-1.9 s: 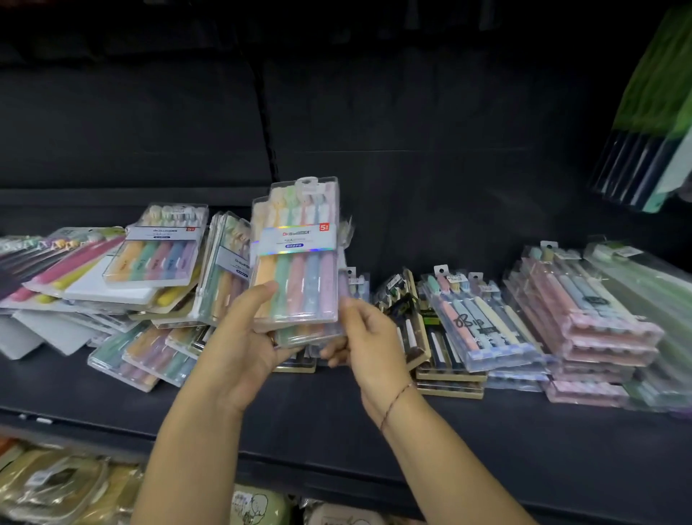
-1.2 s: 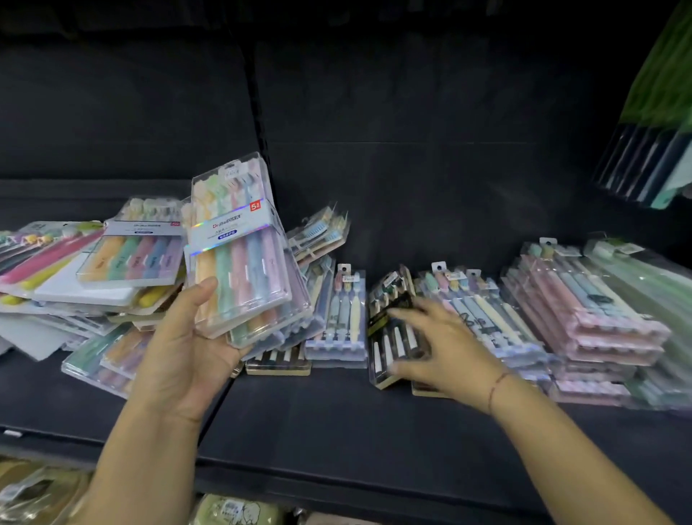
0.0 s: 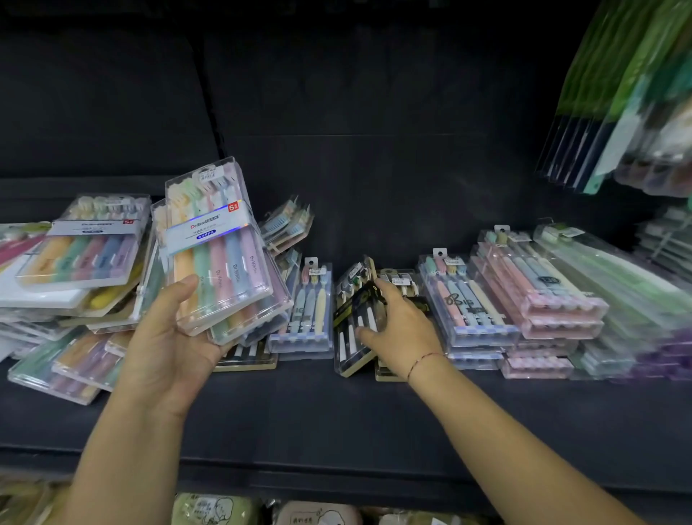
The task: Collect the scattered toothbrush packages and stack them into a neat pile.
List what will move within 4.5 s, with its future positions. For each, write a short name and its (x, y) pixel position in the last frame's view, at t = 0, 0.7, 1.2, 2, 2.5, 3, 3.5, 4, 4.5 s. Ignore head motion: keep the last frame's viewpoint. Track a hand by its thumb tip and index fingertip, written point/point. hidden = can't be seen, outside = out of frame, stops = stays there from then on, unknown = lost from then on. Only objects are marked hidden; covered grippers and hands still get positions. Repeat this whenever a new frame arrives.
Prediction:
bunch of pastel toothbrush five-packs: (218, 249) (213, 250) (202, 251) (208, 251) (221, 254) (211, 255) (209, 251) (222, 253) (224, 256)
black and gold toothbrush pack: (356, 316) (400, 318) (404, 306) (408, 310) stops
blue toothbrush four-pack: (306, 310) (306, 310) (306, 310) (318, 309) (471, 297) (471, 288) stops
blue toothbrush four-pack: (285, 279) (285, 279) (285, 279) (285, 279) (285, 279) (285, 279) (285, 304) (472, 285) (487, 312)
left hand: (200, 278)/(220, 254) (194, 276)/(211, 251) (186, 277)/(205, 253) (193, 276)/(211, 255) (207, 282)/(218, 257) (192, 283)/(209, 257) (187, 278)/(205, 257) (208, 283)/(221, 257) (214, 284)/(225, 260)
right hand: (357, 323)/(373, 272) (429, 359)/(442, 357) (379, 364)/(384, 338) (330, 320)/(331, 331) (512, 316)/(506, 329) (323, 341)/(312, 347) (295, 316)/(292, 328) (513, 299)/(502, 319) (358, 354)/(349, 350)

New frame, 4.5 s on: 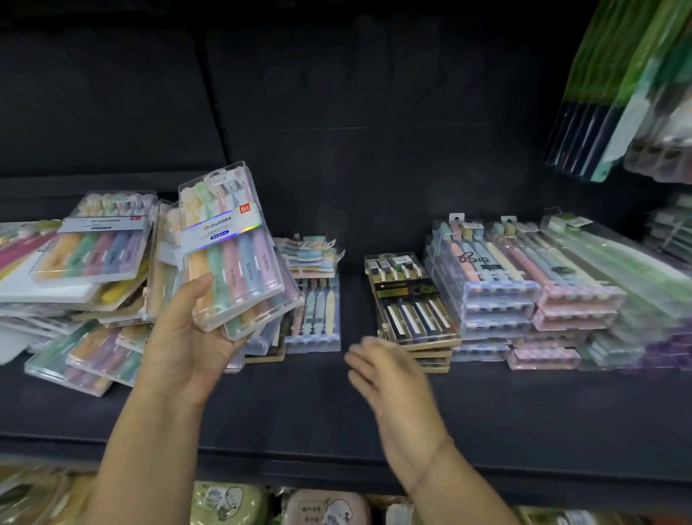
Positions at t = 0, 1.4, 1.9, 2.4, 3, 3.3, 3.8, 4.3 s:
bunch of pastel toothbrush five-packs: (229, 249) (287, 259) (334, 276) (338, 308) (411, 374) (339, 347) (340, 339) (340, 336)
pastel toothbrush five-pack: hidden (306, 404) (306, 404) (306, 404) (325, 374) (303, 354) stops
blue toothbrush four-pack: (316, 314) (499, 252) stops
blue toothbrush four-pack: (306, 250) (306, 250) (306, 250) (306, 250) (306, 250) (306, 250) (306, 250) (286, 250)
pink toothbrush four-pack: (310, 267) (310, 267) (310, 267) (310, 267) (310, 267) (310, 267) (310, 267) (291, 269)
left hand: (220, 277)/(230, 253) (279, 292)/(294, 274) (334, 307)/(340, 293) (295, 313)/(329, 323) (336, 421)/(330, 362) (248, 360)/(244, 335) (288, 282)/(274, 231) (285, 273)/(272, 230)
right hand: (363, 346)/(354, 342) (529, 267)/(498, 290) (374, 313)/(378, 309) (345, 333)/(339, 333) (458, 427)/(394, 408) (359, 363)/(339, 374) (355, 375)/(339, 391) (357, 379)/(337, 387)

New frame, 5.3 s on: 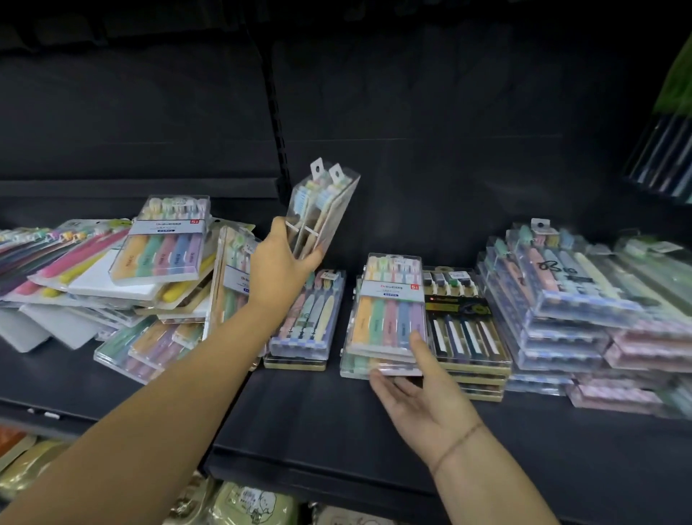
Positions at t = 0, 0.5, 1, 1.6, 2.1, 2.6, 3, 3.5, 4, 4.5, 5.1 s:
bunch of pastel toothbrush five-packs: (389, 308) (404, 299) (404, 299) (404, 299) (404, 299) (404, 299) (404, 299) (404, 299) (404, 299) (388, 300) (390, 301)
blue toothbrush four-pack: (307, 209) (354, 193) outside (677, 253) (612, 259) (601, 256) (594, 252) (583, 269) stops
pink toothbrush four-pack: (332, 214) (388, 234) (682, 213) (688, 308) outside (687, 288) (656, 303) stops
blue toothbrush four-pack: (308, 316) (308, 316) (308, 316) (308, 316) (308, 316) (308, 316) (308, 316) (308, 316) (308, 316) (308, 316) (323, 310)
left hand: (317, 244)/(290, 233) (366, 240)/(324, 232) (478, 242)/(499, 245) (502, 278)/(469, 230) (509, 264)/(488, 242) (546, 243)/(512, 232) (568, 244)/(514, 248) (561, 220)/(500, 234) (337, 350)/(314, 324) (316, 341)/(287, 322) (309, 321)/(312, 339)
right hand: (401, 333)/(392, 347) (380, 348)/(402, 300) (471, 305)/(535, 229) (674, 330)/(621, 304) outside (685, 309)/(666, 329) outside outside (359, 369)/(360, 309) (362, 345)/(374, 314) (379, 345)/(382, 311)

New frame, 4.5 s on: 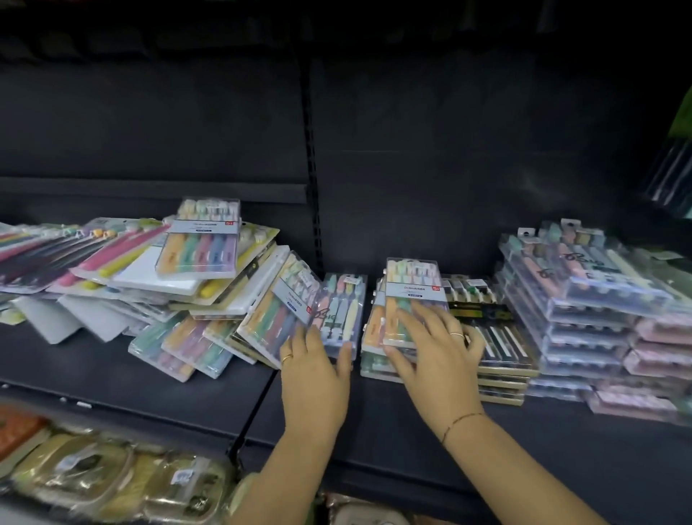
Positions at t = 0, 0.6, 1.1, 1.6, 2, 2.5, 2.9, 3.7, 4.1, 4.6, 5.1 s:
bunch of pastel toothbrush five-packs: (413, 303) (416, 305) (401, 354) stops
blue toothbrush four-pack: (339, 312) (348, 312) (426, 250) (621, 240) (611, 252) stops
pastel toothbrush five-pack: (281, 308) (281, 308) (281, 308) (281, 308) (281, 308) (285, 310) (358, 258) (420, 304) (415, 297) (407, 294) (406, 295)
black and gold toothbrush pack: hidden hidden hidden hidden hidden hidden (275, 319) (278, 309) (283, 308) (304, 303) (444, 271)
left hand: (343, 340)/(314, 322) (335, 322)/(338, 339) (414, 295)/(424, 307) (436, 352)/(415, 302) (416, 333)/(385, 299) (272, 332)/(259, 338) (343, 320)/(346, 320) (270, 321)/(236, 324) (278, 322)/(240, 331) (279, 314)/(279, 317) (429, 316)/(409, 303)
right hand: (388, 346)/(399, 317) (408, 345)/(407, 314) (470, 289)/(476, 244) (666, 231)/(664, 220) (666, 231)/outside (396, 358)/(401, 322) (385, 313)/(401, 270) (410, 332)/(439, 282) (406, 334)/(427, 284) (399, 342)/(427, 287) (446, 324)/(422, 325)

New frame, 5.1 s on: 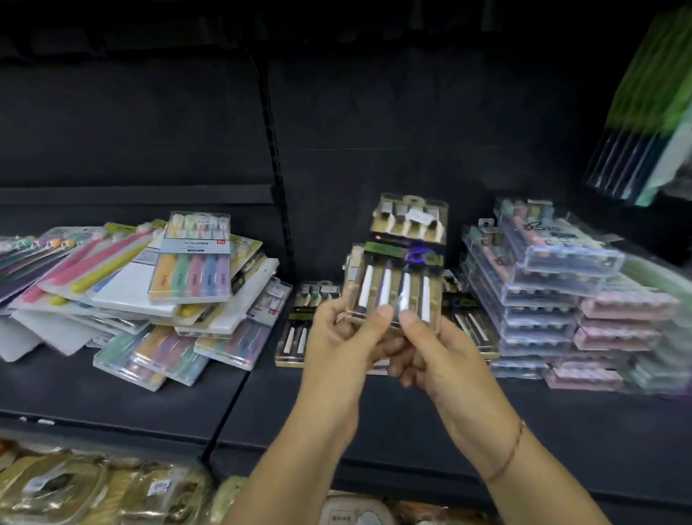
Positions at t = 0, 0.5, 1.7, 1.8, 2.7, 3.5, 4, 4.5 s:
black and gold toothbrush pack: (401, 263) (453, 310) (455, 355) (455, 355) (455, 355) hidden hidden hidden
black and gold toothbrush pack: (304, 323) (304, 323) (411, 274) (451, 288) (412, 288) stops
pastel toothbrush five-pack: (192, 257) (192, 257) (192, 257) (192, 257) (192, 257) (192, 257) (188, 260) (251, 270)
white-backed pastel toothbrush five-pack: (130, 289) (130, 289) (130, 289) (130, 289) (130, 289) (130, 289) (130, 289) (103, 266)
left hand: (389, 308)/(372, 296) (309, 333)/(285, 329) (294, 328)/(309, 328) (306, 327)/(316, 328) (350, 297)/(345, 285) (150, 256)/(138, 253) (140, 236)/(153, 248) (171, 276)/(141, 247)
right hand: (403, 314)/(384, 316) (474, 336)/(469, 342) (442, 325)/(433, 343) (482, 318)/(476, 333) (495, 331)/(447, 359) (333, 322)/(314, 374) (195, 267)/(194, 294) (253, 301)/(249, 302)

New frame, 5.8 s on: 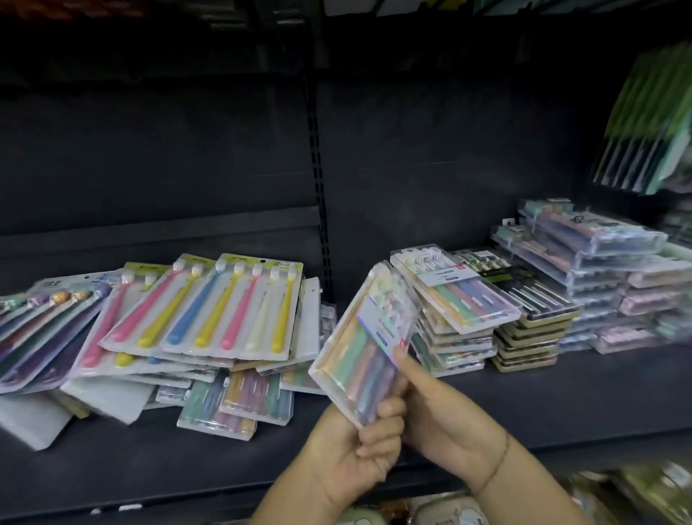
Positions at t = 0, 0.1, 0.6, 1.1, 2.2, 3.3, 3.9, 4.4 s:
white-backed pastel toothbrush five-pack: (365, 342) (366, 353) (387, 346) (391, 380) stops
white-backed pastel toothbrush five-pack: (307, 322) (307, 322) (307, 322) (308, 320) (377, 330) (383, 337) stops
black and gold toothbrush pack: hidden hidden hidden hidden (278, 324) (377, 273) (516, 271) (507, 272)
yellow card of bright toothbrushes: (236, 306) (236, 306) (236, 306) (227, 303) (188, 300) (184, 298) (197, 304) (197, 306)
left hand: (420, 402)/(416, 393) (391, 392)/(403, 411) (279, 330)/(236, 314) (300, 341)/(256, 316) (260, 360)/(226, 332) (251, 328)/(233, 334) (267, 336)/(242, 337) (271, 333)/(244, 336)
right hand: (384, 350)/(357, 378) (373, 360)/(358, 383) (398, 385)/(388, 383) (318, 336)/(314, 351) (361, 386)/(376, 360) (442, 278)/(435, 298) (574, 270)/(573, 286) (561, 281)/(566, 301)

